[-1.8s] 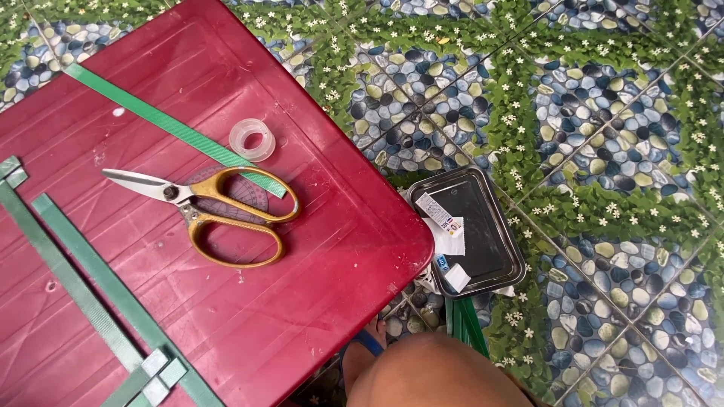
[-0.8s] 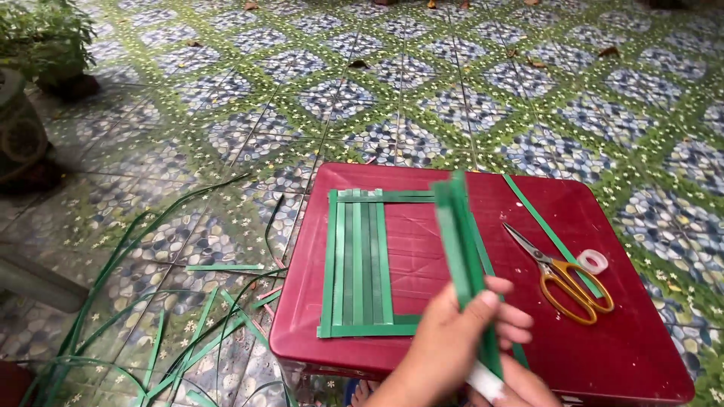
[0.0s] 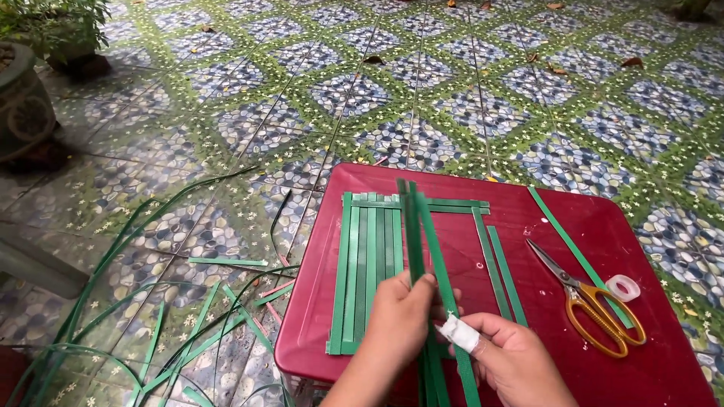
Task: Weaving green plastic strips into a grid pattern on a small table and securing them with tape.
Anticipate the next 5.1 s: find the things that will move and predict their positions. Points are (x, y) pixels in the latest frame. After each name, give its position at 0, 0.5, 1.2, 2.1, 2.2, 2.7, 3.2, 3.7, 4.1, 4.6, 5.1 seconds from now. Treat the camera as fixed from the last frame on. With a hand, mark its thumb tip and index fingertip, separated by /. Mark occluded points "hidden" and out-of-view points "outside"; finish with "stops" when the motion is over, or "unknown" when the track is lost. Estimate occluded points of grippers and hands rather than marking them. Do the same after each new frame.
bundle of green plastic strips: (421, 288) (318, 253) (324, 267) (323, 272) (324, 272) (324, 270) (325, 268) (324, 270) (322, 271) stops
green plastic strip: (448, 303) (475, 290) (463, 204) (415, 143) (415, 144) (414, 201) (416, 205) (418, 238) (415, 237) (415, 265) (414, 269)
left hand: (432, 273)/(445, 291) (333, 265)/(325, 266) (345, 286)/(328, 267) stops
right hand: (455, 334)/(446, 328) (485, 311)/(471, 295) (474, 230)/(466, 216) (423, 161)/(417, 153) (424, 164)/(417, 157) (424, 181)/(436, 187) (396, 148)/(393, 144) (406, 160)/(405, 165) (416, 163)/(411, 175) (409, 172)/(407, 188) (416, 186)/(416, 185)

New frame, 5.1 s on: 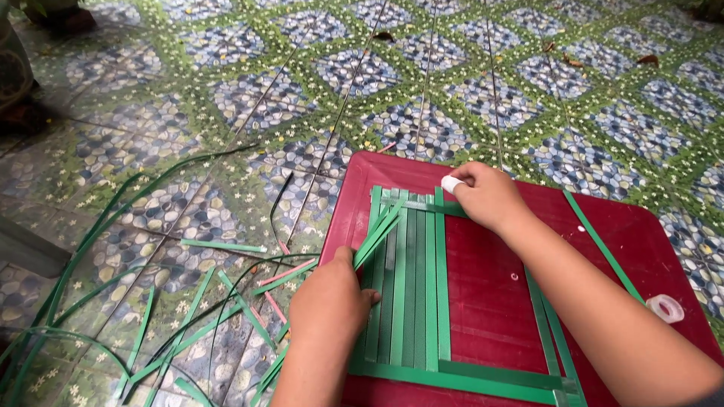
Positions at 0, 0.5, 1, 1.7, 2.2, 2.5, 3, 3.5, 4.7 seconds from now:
bundle of green plastic strips: (343, 280) (339, 285) (389, 302) (395, 316) (393, 313) stops
green plastic strip: (441, 275) (443, 280) (444, 282) (444, 279) (441, 283) (444, 289) (444, 281) (444, 279) (447, 298)
left hand: (374, 299)/(348, 276) (372, 300)/(349, 272) (427, 336)/(403, 296) (432, 346)/(409, 316) (433, 344)/(409, 318) (433, 342)/(409, 316) (430, 339)/(407, 317) (427, 342)/(406, 319) (431, 329)/(405, 311)
right hand: (451, 184)/(448, 181) (447, 319)/(459, 292) (453, 310)/(458, 288) (454, 313)/(449, 312) (457, 329)/(452, 331) (458, 336)/(453, 330) (460, 365)/(439, 322) (453, 371)/(438, 327) (457, 374)/(444, 327)

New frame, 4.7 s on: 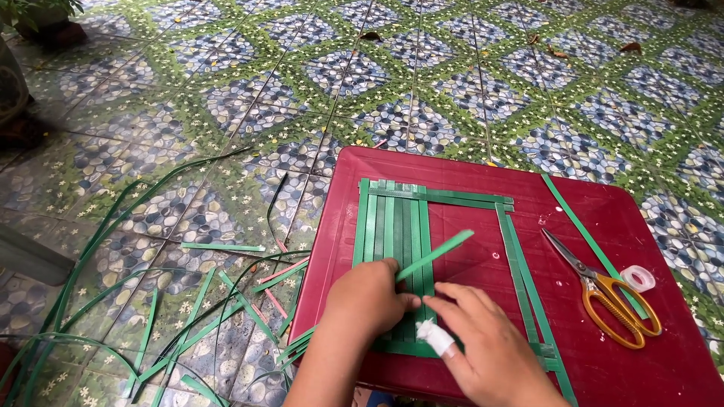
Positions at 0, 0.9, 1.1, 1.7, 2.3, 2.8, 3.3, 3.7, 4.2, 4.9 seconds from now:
bundle of green plastic strips: (379, 289) (377, 279) (377, 282) (373, 280) (365, 277) (364, 276) (364, 276) (444, 276) (479, 318) (407, 277)
green plastic strip: hidden hidden hidden hidden hidden hidden hidden hidden (505, 315) (558, 279)
left hand: (417, 301)/(394, 287) (416, 309)/(384, 284) (415, 312)/(384, 285) (407, 304)/(386, 284) (390, 302)/(374, 279) (391, 302)/(373, 281) (395, 298)/(374, 282) (454, 269)/(476, 275) (512, 318)/(514, 323) (443, 276)/(436, 285)
right hand: (442, 340)/(430, 299) (462, 350)/(433, 314) (460, 349)/(433, 316) (462, 355)/(432, 318) (464, 358)/(433, 317) (458, 355)/(432, 318) (466, 349)/(440, 311) (528, 319)/(503, 291) (530, 300)/(511, 296) (617, 275)/(604, 260)

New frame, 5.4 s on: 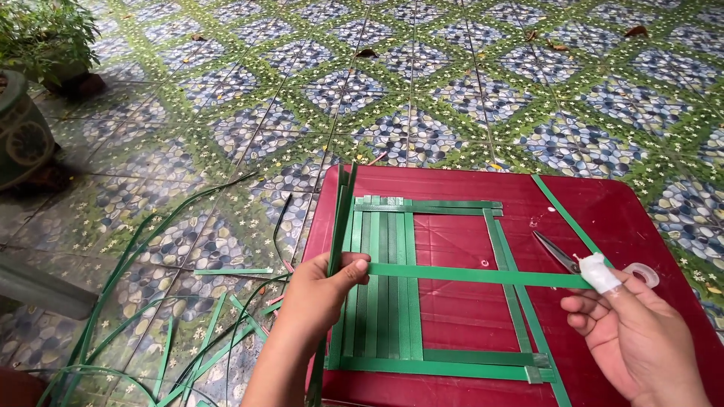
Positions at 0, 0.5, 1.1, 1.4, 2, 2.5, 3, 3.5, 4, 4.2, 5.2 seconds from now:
bundle of green plastic strips: (331, 277) (315, 272) (295, 258) (310, 254) (311, 256) (325, 263) stops
green plastic strip: (481, 276) (456, 274) (428, 247) (448, 254) (465, 233) (453, 219) (439, 212) (432, 214) (431, 219) stops
left hand: (364, 262)/(367, 264) (343, 256)/(351, 259) (325, 234)/(323, 238) (339, 238)/(338, 245) (338, 251)/(327, 252) (339, 271)/(331, 266) (336, 276)/(334, 271) (336, 275)/(335, 269) (335, 277)/(337, 271) (343, 277)/(335, 267) (349, 275)/(336, 267)
right hand: (601, 280)/(592, 262) (570, 288)/(562, 270) (534, 262)/(527, 248) (559, 270)/(549, 254) (574, 251)/(572, 240) (552, 219)/(549, 214) (533, 208)/(528, 203) (514, 210)/(510, 206) (514, 219)/(510, 219) (522, 221)/(519, 215) (518, 223)/(511, 214)

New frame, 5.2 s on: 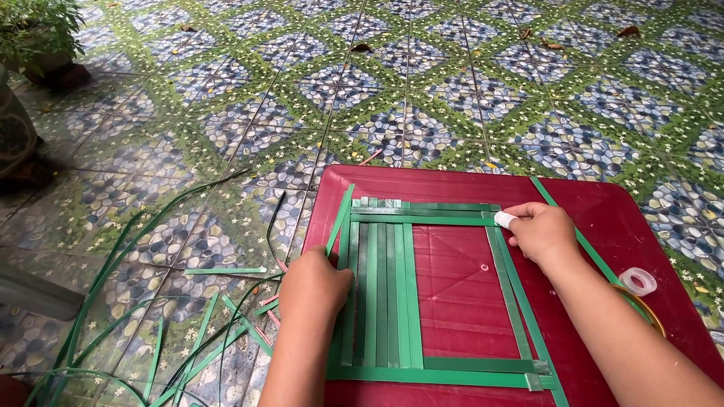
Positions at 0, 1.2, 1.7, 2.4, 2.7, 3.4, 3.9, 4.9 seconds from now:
bundle of green plastic strips: (324, 265) (316, 257) (437, 323) (335, 275) (305, 264) (316, 268) (315, 267) (320, 275)
green plastic strip: hidden hidden (465, 318) (472, 268) (471, 266) (470, 265) (464, 264) (424, 227)
left hand: (347, 278)/(333, 269) (320, 257)/(335, 251) (475, 335)/(472, 344) (359, 262)/(352, 287) (321, 251)/(324, 267) (338, 264)/(340, 268) (333, 263)/(338, 264) (332, 294)/(332, 275)
right hand: (516, 226)/(510, 217) (529, 213)/(525, 203) (553, 271)/(532, 252) (584, 266)/(575, 249) (583, 267)/(576, 248) (581, 269)/(575, 252) (574, 270)/(569, 251) (502, 231)/(509, 223)

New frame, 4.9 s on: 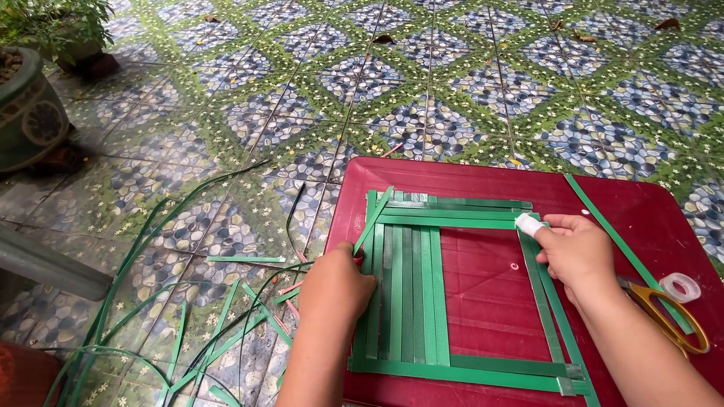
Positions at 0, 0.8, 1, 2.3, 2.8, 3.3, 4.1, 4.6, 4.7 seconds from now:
bundle of green plastic strips: (347, 267) (347, 264) (348, 264) (496, 323) (471, 316) (387, 289) (359, 274) (397, 295) (396, 295)
green plastic strip: hidden hidden hidden hidden (531, 328) (527, 161) (467, 142) (449, 184) (448, 194)
left hand: (360, 287)/(359, 267) (363, 285)/(361, 266) (366, 286)/(362, 267) (520, 325)/(531, 330) (504, 308)/(514, 320) (421, 310)/(400, 295) (391, 277)/(364, 273) (434, 310)/(401, 291) (433, 309)/(402, 291)
right hand: (536, 229)/(542, 221) (528, 260)/(524, 238) (527, 259)/(523, 235) (569, 285)/(552, 263) (583, 254)/(567, 228) (565, 98)/(576, 74) (487, 95)/(487, 74) (454, 124)/(452, 117) (448, 133)/(444, 127)

